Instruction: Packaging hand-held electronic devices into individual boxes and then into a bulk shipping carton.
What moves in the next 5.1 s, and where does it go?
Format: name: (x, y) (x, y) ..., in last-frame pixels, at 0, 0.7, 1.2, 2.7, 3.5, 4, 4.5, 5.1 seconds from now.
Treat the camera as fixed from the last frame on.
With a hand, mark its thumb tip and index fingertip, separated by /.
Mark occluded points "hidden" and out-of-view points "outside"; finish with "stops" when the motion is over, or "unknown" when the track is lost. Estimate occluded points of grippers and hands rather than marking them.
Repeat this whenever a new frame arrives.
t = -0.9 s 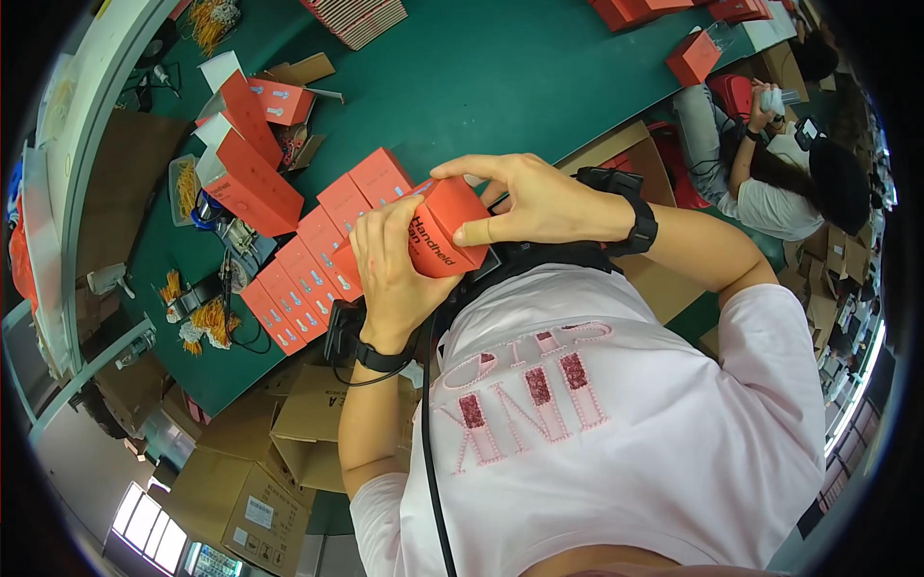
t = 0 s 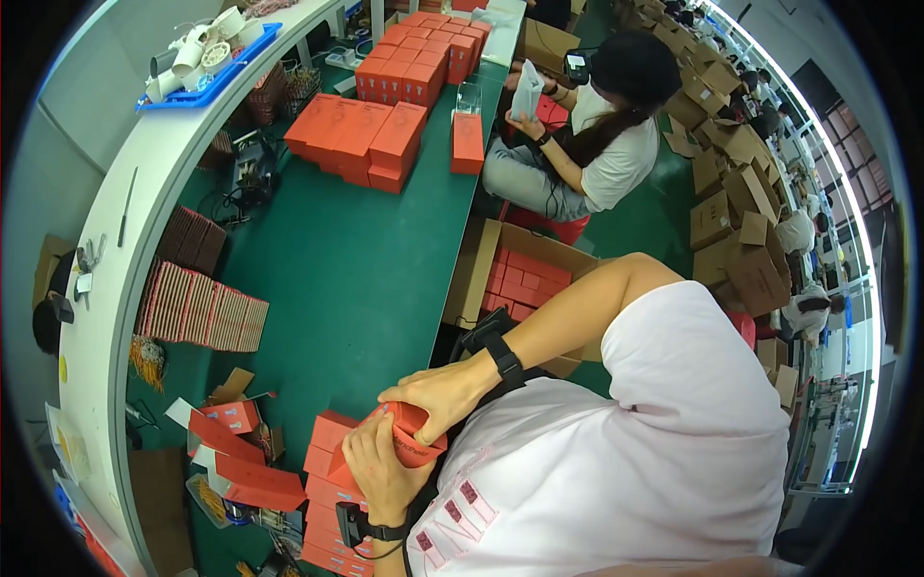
orange handheld fan box: (393, 439) (350, 485) (331, 495) (331, 538) (336, 550) stops
clear plastic tray: hidden hidden (355, 482) (335, 447) (316, 444) (333, 461) (281, 480) hidden
white protective bag: hidden hidden hidden (337, 447) (315, 485) (300, 513) (306, 496) (312, 465)
left hand: (429, 445)/(392, 416) (389, 469)/(319, 465) (380, 486)/(314, 483) (359, 497)/(305, 493) (346, 462)/(299, 464) (285, 521)/(268, 523) (282, 520)/(278, 490) (271, 494)/(272, 467)
right hand: (425, 442)/(388, 399) (366, 439)/(333, 459) (355, 464)/(359, 463) (329, 408)/(337, 409) (328, 486)/(318, 482) (347, 441)/(323, 442) (324, 481)/(317, 481) (355, 463)/(324, 438)

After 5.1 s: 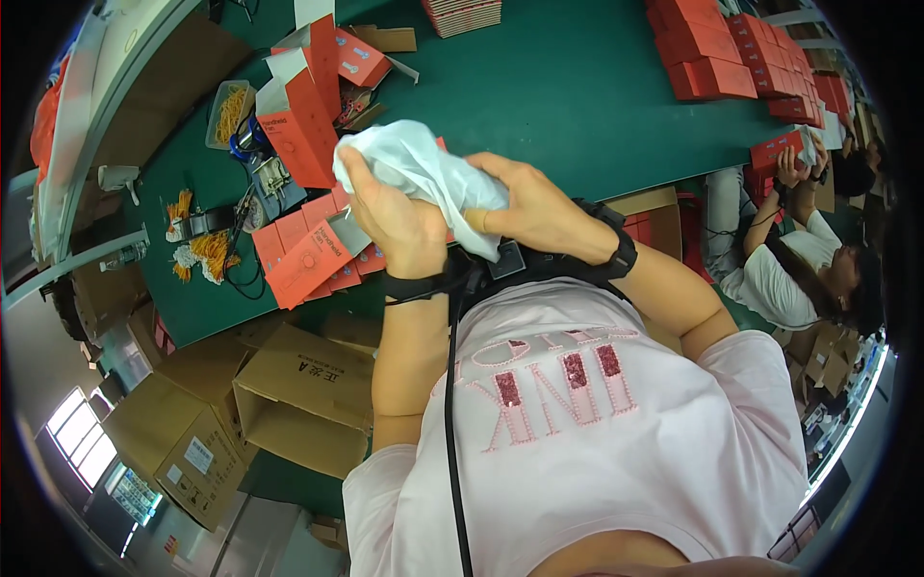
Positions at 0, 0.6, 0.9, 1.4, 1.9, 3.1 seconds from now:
white protective bag: (419, 173) (378, 140) (399, 133) (399, 134) (405, 136) (444, 91)
gray handheld fan: hidden (467, 188) (469, 188) (474, 183) (476, 181) (533, 160)
left hand: (336, 155)/(368, 132) (286, 147)/(357, 113) (357, 129)/(397, 101) (364, 123)/(388, 101) (368, 120)/(390, 100) (471, 137)/(352, 95)
right hand: (469, 219)/(460, 166) (494, 234)/(473, 198) (498, 218)/(467, 198) (504, 208)/(475, 188) (506, 212)/(477, 185) (533, 199)/(536, 124)

